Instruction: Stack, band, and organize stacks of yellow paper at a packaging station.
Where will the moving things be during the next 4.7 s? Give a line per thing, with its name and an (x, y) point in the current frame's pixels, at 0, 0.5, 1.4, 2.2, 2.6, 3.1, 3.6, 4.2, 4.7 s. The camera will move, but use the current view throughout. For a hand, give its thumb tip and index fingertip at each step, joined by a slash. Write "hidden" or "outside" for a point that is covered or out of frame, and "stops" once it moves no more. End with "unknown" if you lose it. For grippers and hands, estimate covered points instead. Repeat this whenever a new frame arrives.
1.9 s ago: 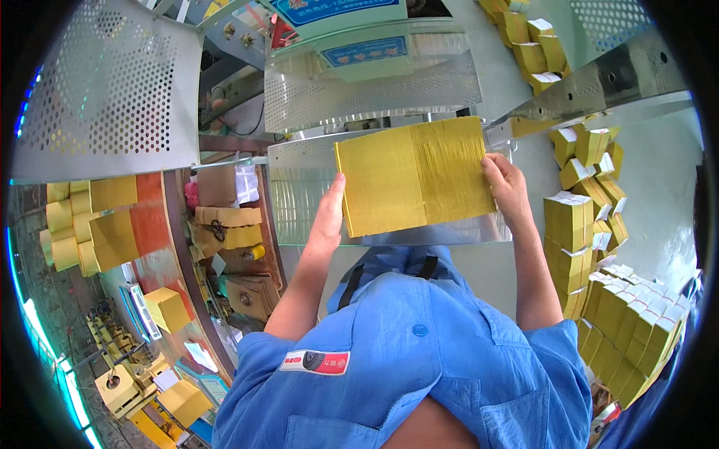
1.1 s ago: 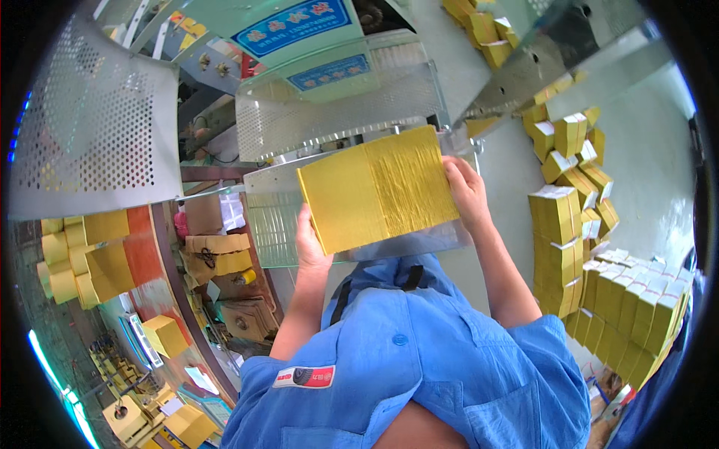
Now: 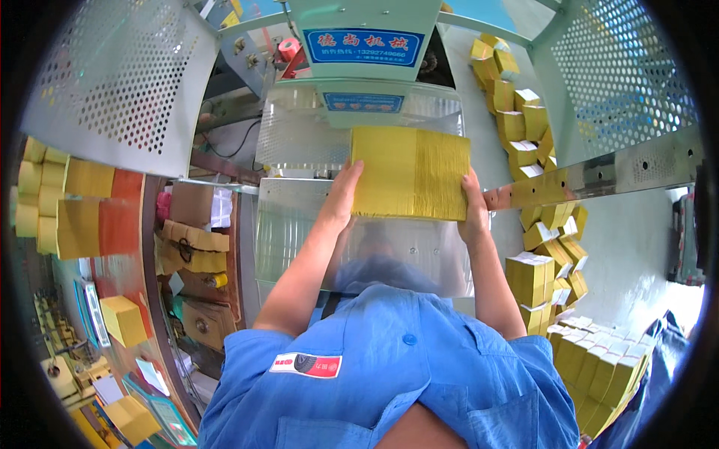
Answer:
yellow paper stack with ridged half: (409, 173) (412, 176) (420, 174) (400, 211) (389, 218) (401, 278) (486, 406) (501, 413) (517, 384)
left hand: (360, 163)/(367, 151) (363, 167)/(372, 160) (369, 162)/(378, 161) (323, 185)/(341, 184) (330, 180)/(352, 183) (359, 240)/(369, 241) (509, 381)/(499, 379) (515, 402)/(513, 392) (525, 377)/(520, 366)
right hand: (466, 179)/(459, 160) (466, 180)/(460, 162) (465, 179)/(459, 164) (462, 210)/(456, 205) (447, 214)/(442, 215) (454, 284)/(452, 273) (488, 409)/(489, 400) (490, 422)/(491, 416) (511, 394)/(511, 389)

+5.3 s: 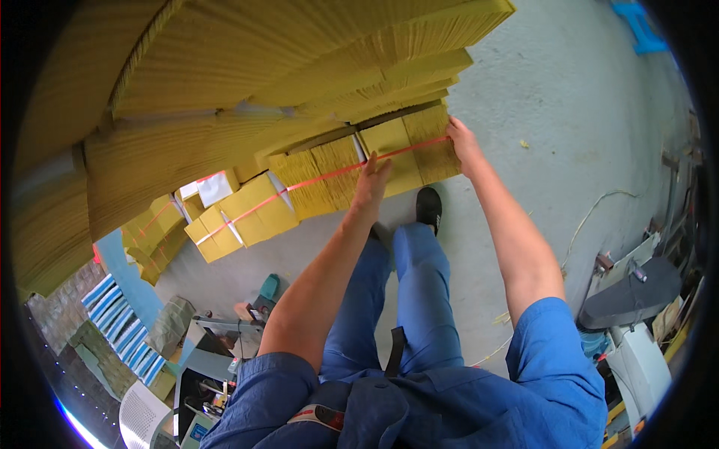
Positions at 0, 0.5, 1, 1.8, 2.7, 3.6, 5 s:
left hand: (391, 162)/(374, 154) (328, 299)/(318, 290) (416, 394)/(421, 389) (421, 448)/(421, 443) outside outside outside
right hand: (448, 124)/(443, 118) (405, 245)/(405, 230) (415, 284)/(407, 280) (361, 418)/(363, 413) (372, 439)/(373, 434) (335, 443)/(339, 440) outside

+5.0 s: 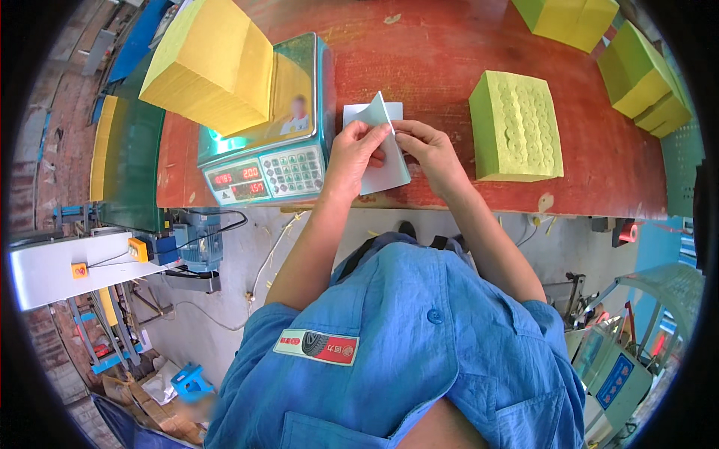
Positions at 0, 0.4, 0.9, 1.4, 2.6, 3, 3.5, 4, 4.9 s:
white paper sheet: (380, 132) (379, 134) (379, 135) (380, 137) (384, 140) (378, 139) (331, 172) (579, 204) (625, 37)
white paper sheet: hidden hidden hidden (392, 137) (393, 141) (394, 141) (371, 162) (593, 164) (599, 162)
left hand: (385, 125)/(379, 134) (386, 124)/(380, 133) (385, 123)/(381, 133) (380, 128)/(379, 135) (388, 132)/(378, 127) (375, 138)/(376, 138) (323, 172)/(274, 120) (580, 155)/(586, 149) (617, 18)/(612, 8)
right hand: (400, 136)/(389, 127) (396, 138)/(387, 129) (396, 139)/(387, 129) (402, 138)/(393, 130) (400, 146)/(392, 131) (405, 141)/(410, 125) (400, 162)/(417, 163) (605, 183)/(602, 180) (609, 176)/(608, 173)

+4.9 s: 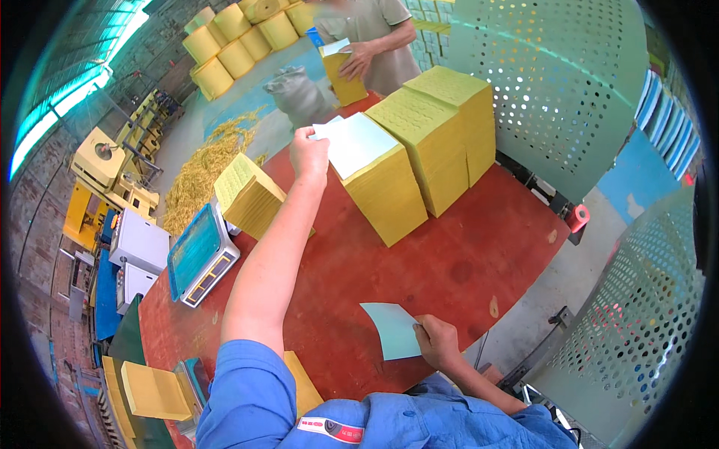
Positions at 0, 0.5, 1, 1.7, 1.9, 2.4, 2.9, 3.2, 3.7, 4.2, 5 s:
yellow paper stack: (376, 185) (376, 185) (385, 217) (386, 403) (388, 386) outside outside outside outside outside outside
white paper sheet: (354, 144) (356, 144) (370, 176) (396, 371) (381, 339) outside (492, 444) hidden hidden hidden hidden
white paper sheet: (393, 330) (390, 332) (398, 333) (429, 387) (427, 395) outside outside outside outside outside outside
left hand: (326, 140)/(319, 131) (335, 111)/(326, 109) (374, 144)/(369, 148) (399, 355)/(399, 310) (379, 340)/(384, 303) outside/(506, 440) outside/(502, 442) outside outside outside outside
right hand: (418, 327)/(417, 325) (418, 329)/(417, 326) (427, 332)/(426, 328) (429, 396)/(424, 381) (435, 409)/(432, 396) outside outside outside outside outside outside

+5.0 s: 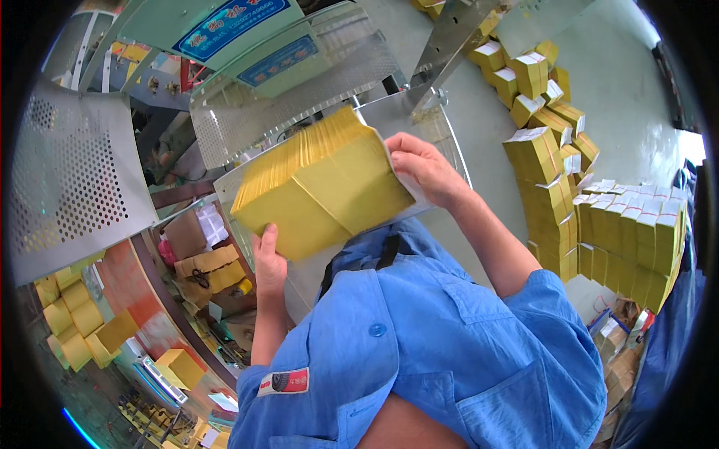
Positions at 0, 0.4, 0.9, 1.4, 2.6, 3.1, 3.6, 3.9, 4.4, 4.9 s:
yellow paper stack: (322, 185) (337, 144) (349, 131) (349, 131) (326, 141) (337, 176) (339, 174) (339, 175) (337, 175) (332, 152)
left hand: (271, 224)/(273, 206) (326, 201)/(313, 184) (336, 185)/(325, 173) (338, 185)/(321, 169) (294, 182)/(286, 172) (263, 191)/(285, 190) (267, 196)/(289, 179) (259, 189)/(280, 174) (261, 192)/(283, 176) (268, 174)/(286, 156)
right hand: (393, 160)/(380, 156) (411, 129)/(406, 127) (417, 143)/(417, 100) (318, 139)/(310, 75) (391, 139)/(395, 120) (404, 140)/(397, 136) (403, 143)/(393, 132) (406, 137)/(393, 123) (403, 142)/(388, 127) (396, 123)/(382, 109)

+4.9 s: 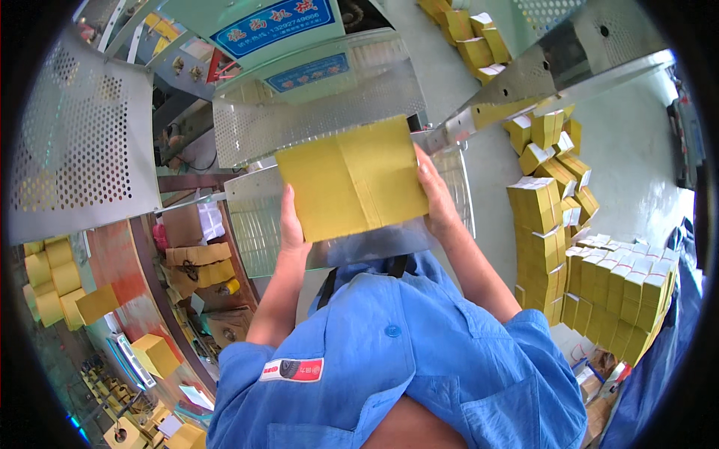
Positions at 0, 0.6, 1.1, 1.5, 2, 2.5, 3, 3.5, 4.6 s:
yellow paper stack: (353, 178) (352, 139) (354, 139) (357, 131) (359, 127) (350, 179) (356, 200) (358, 199) (356, 217)
white paper sheet: hidden hidden hidden hidden hidden (400, 144) (410, 170) (414, 169) (420, 223)
left hand: (285, 186)/(306, 172) (293, 151)/(300, 134) (300, 150)/(306, 134) (306, 139)/(313, 130) (310, 130)/(321, 125) (289, 198)/(306, 185) (290, 218)/(292, 214) (292, 205)/(304, 198) (269, 208)/(293, 201)
right hand: (421, 164)/(408, 145) (423, 124)/(410, 111) (424, 121)/(406, 107) (419, 115)/(407, 109) (420, 117)/(403, 109) (418, 156)/(399, 145) (417, 175)/(412, 173) (417, 159)/(411, 170) (428, 204)/(429, 186)

